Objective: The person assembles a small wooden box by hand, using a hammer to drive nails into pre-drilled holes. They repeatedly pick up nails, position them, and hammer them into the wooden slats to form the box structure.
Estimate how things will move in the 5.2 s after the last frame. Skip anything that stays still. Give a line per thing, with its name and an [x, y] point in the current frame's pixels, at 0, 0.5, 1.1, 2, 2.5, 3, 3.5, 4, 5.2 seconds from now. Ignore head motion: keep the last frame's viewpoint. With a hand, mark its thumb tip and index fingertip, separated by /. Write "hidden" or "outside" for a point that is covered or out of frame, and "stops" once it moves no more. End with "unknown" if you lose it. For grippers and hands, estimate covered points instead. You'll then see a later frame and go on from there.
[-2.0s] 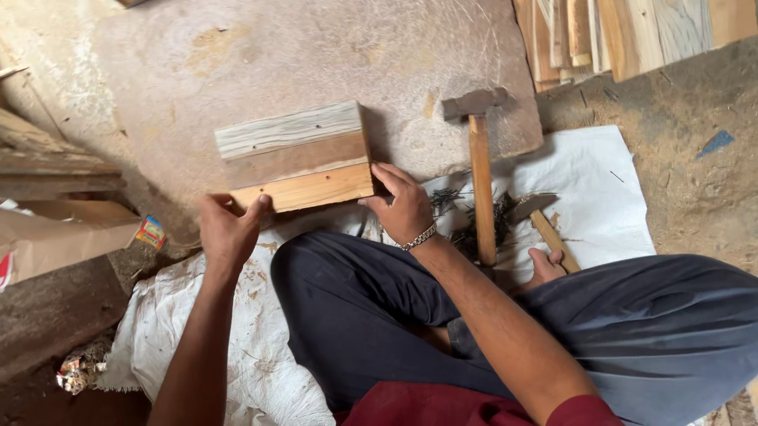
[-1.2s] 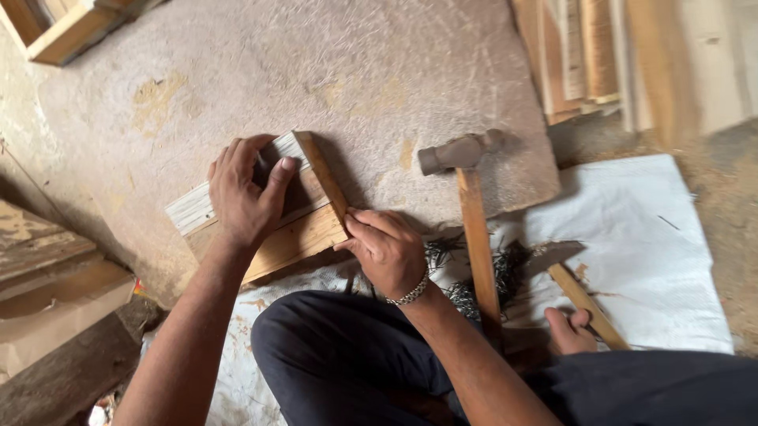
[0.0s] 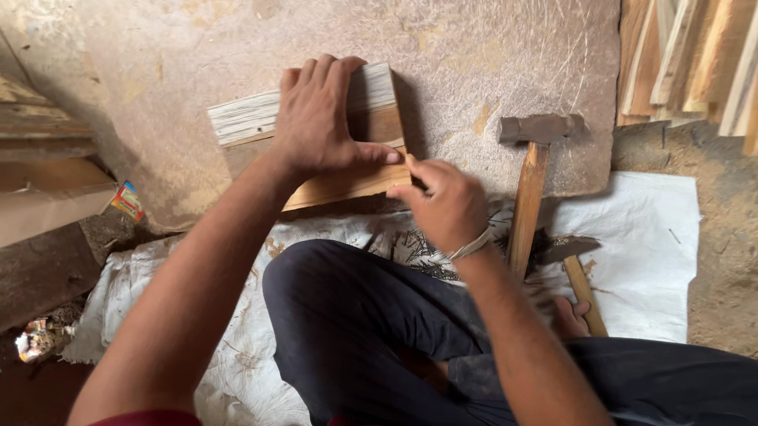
ball-peen hammer with wooden handle: [529, 189] [529, 189] [529, 189] [529, 189] [529, 189] [529, 189] [526, 199] [504, 171] [430, 144]
small dark nail: hidden hidden hidden hidden [342, 95] [376, 80] [387, 76] [392, 72] [384, 64]
left hand: [396, 165]/[354, 63] [401, 150]/[363, 42] [460, 262]/[461, 255] [424, 240]/[428, 231] [368, 80]/[370, 73] [376, 83]/[374, 81] [385, 79]/[387, 71] [399, 79]/[390, 46] [373, 78]/[348, 20]
right hand: [391, 183]/[408, 160] [407, 157]/[390, 100] [409, 158]/[398, 98] [401, 156]/[387, 99] [395, 159]/[378, 109] [400, 164]/[421, 104] [499, 230]/[521, 216] [493, 228]/[531, 176] [450, 186]/[468, 126]

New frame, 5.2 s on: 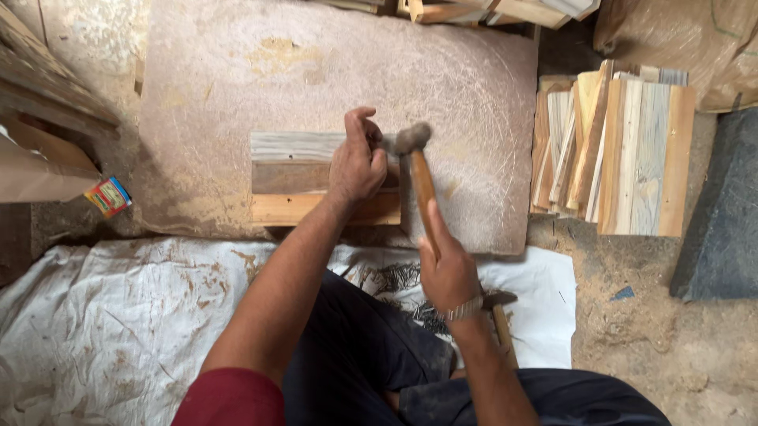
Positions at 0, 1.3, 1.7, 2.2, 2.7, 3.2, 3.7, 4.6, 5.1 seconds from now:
ball-peen hammer with wooden handle: [425, 195] [453, 253] [451, 254] [453, 257] [456, 256] [456, 257] [460, 256] [449, 218] [533, 190]
left hand: [374, 149]/[368, 108] [397, 288]/[397, 278] [393, 307]/[399, 290] [395, 290]/[392, 286] [372, 224]/[378, 219] [381, 170]/[383, 168] [386, 170]/[389, 171] [393, 177]/[376, 122] [376, 167]/[365, 116]
right hand: [429, 229]/[448, 190] [434, 266]/[428, 254] [426, 265]/[420, 254] [429, 263]/[422, 254] [433, 267]/[425, 258] [439, 278]/[430, 260] [447, 286]/[446, 262] [431, 274]/[456, 236] [481, 274]/[521, 245]

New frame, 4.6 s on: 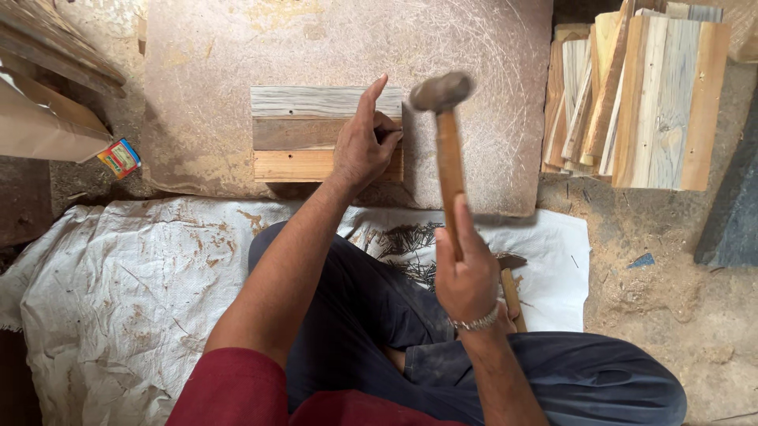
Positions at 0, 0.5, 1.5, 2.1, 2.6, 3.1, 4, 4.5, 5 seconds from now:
ball-peen hammer with wooden handle: [451, 166] [539, 123] [454, 214] [452, 217] [452, 214] [456, 213] [461, 220] [461, 215] [434, 203]
left hand: [399, 137]/[380, 76] [381, 126]/[368, 70] [378, 112]/[370, 74] [409, 272]/[410, 259] [414, 273]/[413, 258] [382, 200]/[390, 185] [384, 153]/[385, 152] [391, 157]/[392, 153] [394, 160]/[383, 110]
right hand: [435, 230]/[461, 189] [485, 223]/[527, 190] [441, 253]/[474, 217] [439, 244]/[455, 219] [440, 240]/[458, 216] [445, 241]/[462, 216] [449, 251]/[464, 223] [445, 254]/[470, 224] [431, 265]/[451, 225]

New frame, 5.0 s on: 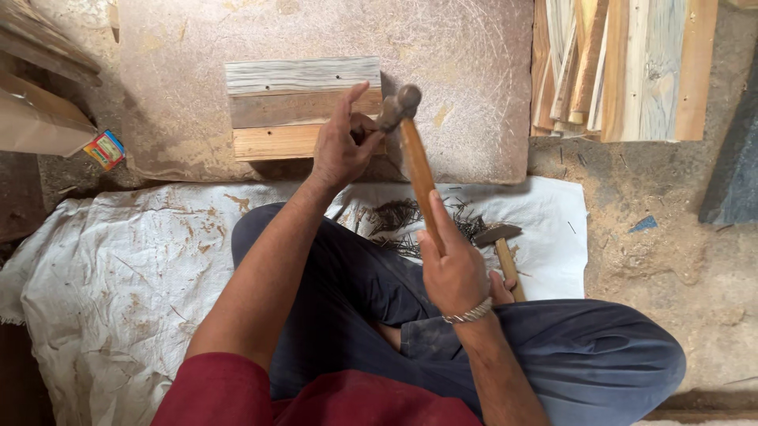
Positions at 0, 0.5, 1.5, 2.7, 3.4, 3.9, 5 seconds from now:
small wooden slatted box: [306, 109] [306, 109] [305, 89] [308, 89] [310, 89] [310, 88] [292, 90]
ball-peen hammer with wooden handle: [419, 172] [427, 175] [434, 139] [435, 140] [454, 123] [440, 140] [423, 193]
left hand: [381, 135]/[364, 82] [384, 134]/[361, 77] [389, 137]/[351, 48] [393, 143]/[358, 54] [393, 142]/[359, 50] [392, 139]/[356, 48] [330, 152]/[320, 43]
right hand: [421, 235]/[439, 193] [423, 236]/[444, 198] [428, 204]/[451, 162] [444, 195]/[459, 157] [457, 196]/[475, 156] [440, 197]/[454, 159] [409, 228]/[430, 202]

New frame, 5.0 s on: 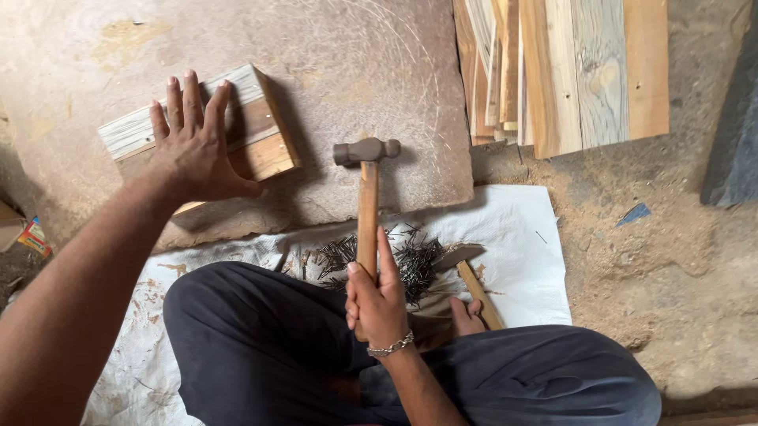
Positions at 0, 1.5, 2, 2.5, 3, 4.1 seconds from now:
small wooden slatted box: [201, 140] [208, 137] [174, 155] [219, 116] [226, 109] [230, 130]
ball-peen hammer with wooden handle: [368, 222] [260, 99] [388, 252] [56, 146] [258, 222] [400, 211]
left hand: [261, 195]/[220, 81] [201, 135]/[199, 129] [193, 207]/[74, 162] [189, 159]/[147, 154] [194, 157]/[150, 144] [230, 213]/[268, 199]
right hand: [354, 268]/[381, 229] [300, 194]/[302, 125] [387, 308]/[411, 256] [180, 333]/[168, 274] [288, 292]/[284, 229] [393, 246]/[414, 207]

